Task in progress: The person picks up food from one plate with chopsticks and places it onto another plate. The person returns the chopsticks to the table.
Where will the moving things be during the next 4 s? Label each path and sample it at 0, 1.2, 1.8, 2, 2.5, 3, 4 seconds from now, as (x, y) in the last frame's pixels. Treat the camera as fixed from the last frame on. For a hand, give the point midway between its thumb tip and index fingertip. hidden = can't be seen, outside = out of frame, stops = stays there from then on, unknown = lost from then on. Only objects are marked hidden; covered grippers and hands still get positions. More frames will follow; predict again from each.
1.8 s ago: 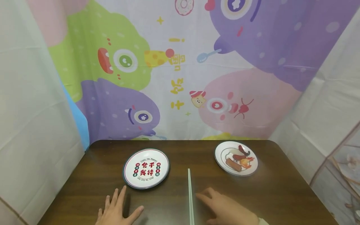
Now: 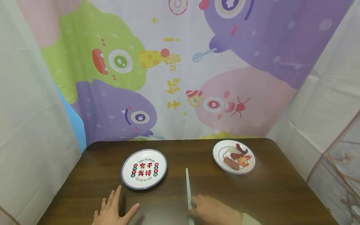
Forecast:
pair of pale green chopsticks: (189, 196) (192, 194) (190, 192) (192, 187) (198, 180) (200, 182) (203, 185)
right hand: (189, 214) (187, 209) (185, 192) (187, 186) (193, 176) (193, 176) (195, 183)

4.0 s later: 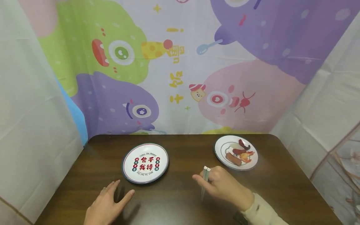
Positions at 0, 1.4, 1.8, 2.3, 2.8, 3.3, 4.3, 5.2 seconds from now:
pair of pale green chopsticks: (205, 181) (204, 181) (205, 182) (204, 181) (206, 182) (209, 184) (221, 173) (238, 169)
left hand: (127, 181) (131, 178) (136, 178) (139, 179) stops
right hand: (196, 178) (197, 179) (199, 180) (199, 178) (200, 179) (203, 180) (211, 171) (228, 170)

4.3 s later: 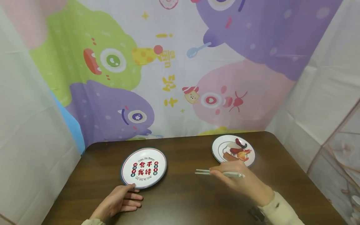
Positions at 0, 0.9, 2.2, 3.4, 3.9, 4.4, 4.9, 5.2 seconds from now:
pair of pale green chopsticks: (218, 173) (234, 168) (249, 166) (250, 167) (250, 165) (250, 163) stops
right hand: (208, 172) (224, 169) (239, 167) (241, 169) (241, 165) (243, 161) (246, 158) (246, 160)

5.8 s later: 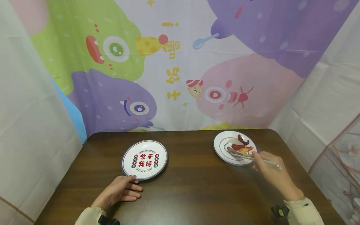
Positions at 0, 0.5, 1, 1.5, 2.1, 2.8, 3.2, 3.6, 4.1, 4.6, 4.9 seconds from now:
pair of pale green chopsticks: (253, 159) (253, 159) (254, 158) (256, 157) (261, 154) (259, 152) (258, 152) (258, 151) (258, 150) stops
brown rectangular piece of meat: (235, 153) (234, 153) (232, 153) (229, 156) (231, 153) (228, 151) stops
right hand: (248, 157) (248, 156) (247, 152) (251, 150) (257, 148) (257, 145) (256, 145) (256, 144) stops

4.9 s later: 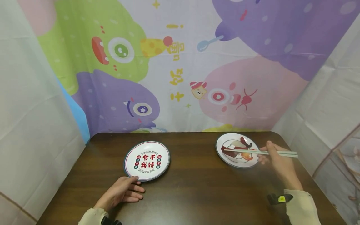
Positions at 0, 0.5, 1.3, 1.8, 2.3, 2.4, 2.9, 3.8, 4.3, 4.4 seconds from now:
pair of pale green chopsticks: (259, 152) (255, 150) (242, 147) (237, 147) (234, 147) (233, 147) (227, 148) (220, 149) (215, 149) (213, 149)
brown rectangular piece of meat: (229, 152) (224, 150) (211, 148) (207, 148) (204, 150) (202, 151) (198, 155) (192, 156) (187, 157) (186, 157)
right hand: (257, 144) (252, 142) (239, 139) (235, 139) (231, 139) (230, 139) (225, 141) (219, 141) (213, 141) (212, 141)

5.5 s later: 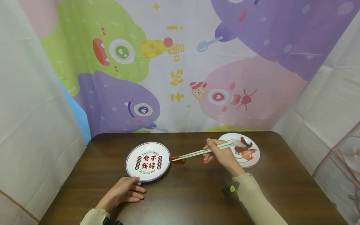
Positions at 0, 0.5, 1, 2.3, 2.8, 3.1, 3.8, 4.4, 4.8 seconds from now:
pair of pale green chopsticks: (203, 152) (198, 153) (192, 154) (181, 158) (179, 158) (178, 159) (172, 162) stops
brown rectangular piece of meat: (178, 161) (173, 162) (168, 163) (158, 167) (157, 167) (155, 167) (151, 172) stops
right hand: (202, 143) (197, 144) (192, 145) (181, 149) (179, 150) (177, 150) (174, 153) stops

